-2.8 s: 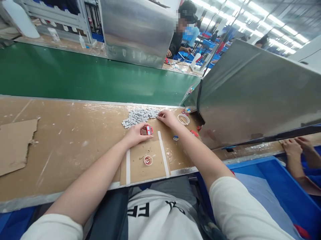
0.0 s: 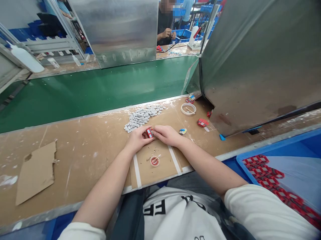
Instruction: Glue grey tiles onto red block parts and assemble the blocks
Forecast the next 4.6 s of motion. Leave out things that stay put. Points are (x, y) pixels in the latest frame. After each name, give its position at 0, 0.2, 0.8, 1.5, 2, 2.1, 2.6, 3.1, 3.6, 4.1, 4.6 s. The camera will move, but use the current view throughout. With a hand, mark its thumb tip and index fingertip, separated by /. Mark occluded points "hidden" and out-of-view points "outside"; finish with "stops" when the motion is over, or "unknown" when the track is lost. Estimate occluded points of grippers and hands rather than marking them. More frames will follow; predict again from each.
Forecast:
thin wooden glue stick: (156, 159) (156, 159) (156, 159) (156, 159) (156, 159) (156, 159) (156, 159) (157, 159) (156, 159) (156, 158) (160, 129)
right hand: (153, 133)/(156, 137) (153, 132)/(156, 137) (152, 132)/(153, 134) (153, 138)/(155, 140) (154, 134)/(155, 138) (154, 135)/(155, 138) (159, 132)/(165, 137) (156, 157)/(165, 157) (156, 160)/(165, 160) (153, 154)/(165, 152) (163, 122)/(172, 131)

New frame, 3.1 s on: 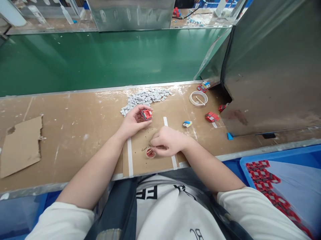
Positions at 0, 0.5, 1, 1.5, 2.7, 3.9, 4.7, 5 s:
red toy block with blue windows: (147, 115) (150, 117) (150, 118) (151, 121) stops
thin wooden glue stick: (152, 149) (151, 149) (151, 148) (161, 118) (158, 121) (152, 146) (157, 117) (157, 117)
left hand: (153, 122)/(150, 110) (155, 127)/(154, 113) (155, 127)/(155, 112) (156, 130)/(156, 117) stops
right hand: (152, 148)/(162, 149) (152, 151)/(162, 152) (149, 144)/(163, 144) (167, 110)/(175, 121) (161, 117)/(171, 123) (153, 148)/(163, 145) (160, 111)/(171, 119) (159, 111)/(170, 119)

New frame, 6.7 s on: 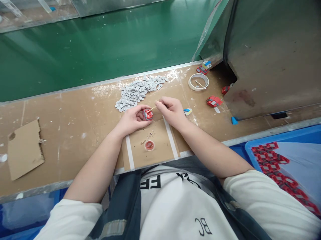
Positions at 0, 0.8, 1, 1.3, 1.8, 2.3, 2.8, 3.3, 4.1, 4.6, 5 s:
thin wooden glue stick: (152, 109) (152, 112) (153, 112) (155, 111) (155, 109) (155, 107) (156, 109) (153, 111) (149, 141) (149, 144) (149, 144)
blue, yellow and white block: (187, 111) (187, 111) (187, 111) (187, 111) (187, 111) (187, 111) (187, 111) (187, 111) (187, 111) (185, 112) (173, 109)
left hand: (153, 123)/(151, 110) (153, 123)/(152, 110) (153, 123)/(152, 110) (153, 123)/(152, 110) (154, 123)/(151, 110) (153, 124)/(151, 109) (154, 124)/(151, 110) (153, 124)/(151, 110) (152, 121)/(150, 108) (152, 119)/(149, 104) (150, 124)/(146, 104)
right hand: (154, 101)/(166, 110) (154, 105)/(167, 111) (156, 106)/(168, 111) (158, 103)/(169, 109) (158, 102)/(169, 109) (157, 100)/(168, 108) (159, 101)/(169, 108) (155, 104)/(166, 111) (146, 145)/(161, 139) (182, 115)/(187, 112) (180, 110)/(171, 101)

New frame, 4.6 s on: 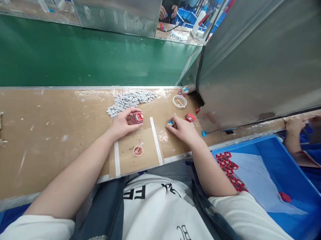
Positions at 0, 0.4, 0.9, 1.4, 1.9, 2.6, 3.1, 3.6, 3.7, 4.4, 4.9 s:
red toy block with blue windows: (138, 117) (137, 118) (131, 117) (127, 122) (129, 122) (129, 115) (133, 115) (136, 125) (136, 125) (133, 117) (135, 124)
blue, yellow and white block: (171, 123) (164, 118) (159, 108) (128, 119) (126, 122) (131, 112) (136, 120) (141, 128) (141, 128) (132, 109) (133, 114)
left hand: (144, 126)/(141, 113) (143, 129)/(140, 112) (126, 112)/(141, 110) (130, 108)/(135, 127) (133, 111)/(132, 127) (125, 104)/(135, 112) (138, 127)/(138, 112) (144, 144)/(142, 120) (144, 144)/(142, 120) (124, 104)/(139, 117) (137, 134)/(131, 117)
right hand: (168, 126)/(171, 124) (169, 120)/(162, 112) (165, 107)/(151, 104) (133, 120)/(126, 109) (131, 125)/(124, 113) (136, 112)/(129, 104) (136, 126)/(132, 107) (140, 136)/(133, 115) (140, 136)/(132, 115) (131, 122)/(128, 106) (135, 131)/(132, 115)

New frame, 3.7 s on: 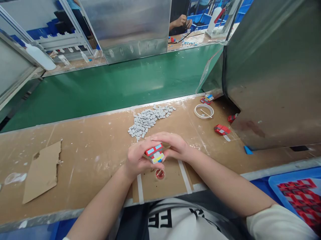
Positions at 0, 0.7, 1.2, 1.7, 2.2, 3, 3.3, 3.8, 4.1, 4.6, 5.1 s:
red toy block with blue windows: (154, 150) (151, 137) (153, 146) (157, 155) (157, 160) (159, 160) (159, 159) (156, 146) (152, 141) stops
blue, yellow and white block: (158, 158) (149, 131) (150, 138) (156, 146) (155, 150) (158, 150) (158, 149) (155, 141) (152, 136) stops
left hand: (164, 172)/(159, 144) (142, 126)/(157, 135) (156, 158)/(149, 137) (159, 165)/(153, 146) (165, 172)/(147, 156) (167, 169)/(149, 156) (167, 169)/(149, 157) (161, 151)/(146, 149) (153, 141)/(144, 143) (155, 142)/(148, 143) (157, 144)/(147, 146)
right hand: (160, 161)/(149, 139) (150, 143)/(145, 128) (154, 155)/(150, 136) (154, 159)/(159, 147) (153, 163)/(162, 153) (156, 167)/(164, 153) (155, 168)/(164, 152) (152, 152)/(161, 146) (150, 146)/(160, 142) stops

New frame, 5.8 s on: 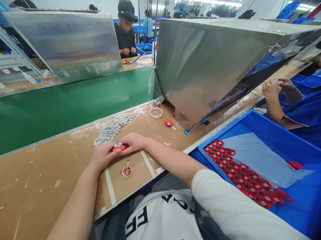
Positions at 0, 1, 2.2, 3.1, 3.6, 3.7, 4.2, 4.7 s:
red toy block with blue windows: (119, 148) (120, 149) (120, 150) (116, 144) (113, 143) (114, 143) (114, 143) (109, 138)
blue, yellow and white block: (118, 145) (119, 145) (118, 144) (111, 140) hidden hidden hidden (103, 137)
left hand: (121, 148)/(112, 154) (122, 149)/(113, 154) (123, 152)/(117, 146) (121, 146)/(113, 136) (119, 144)/(114, 135) (119, 144)/(115, 135) (118, 144)/(114, 136) (110, 139)/(104, 132)
right hand: (118, 154)/(127, 147) (118, 155)/(127, 148) (119, 153)/(122, 145) (119, 147)/(120, 140) (120, 144)/(120, 142) (120, 144)/(120, 142) (122, 143)/(120, 142) (122, 142)/(120, 142)

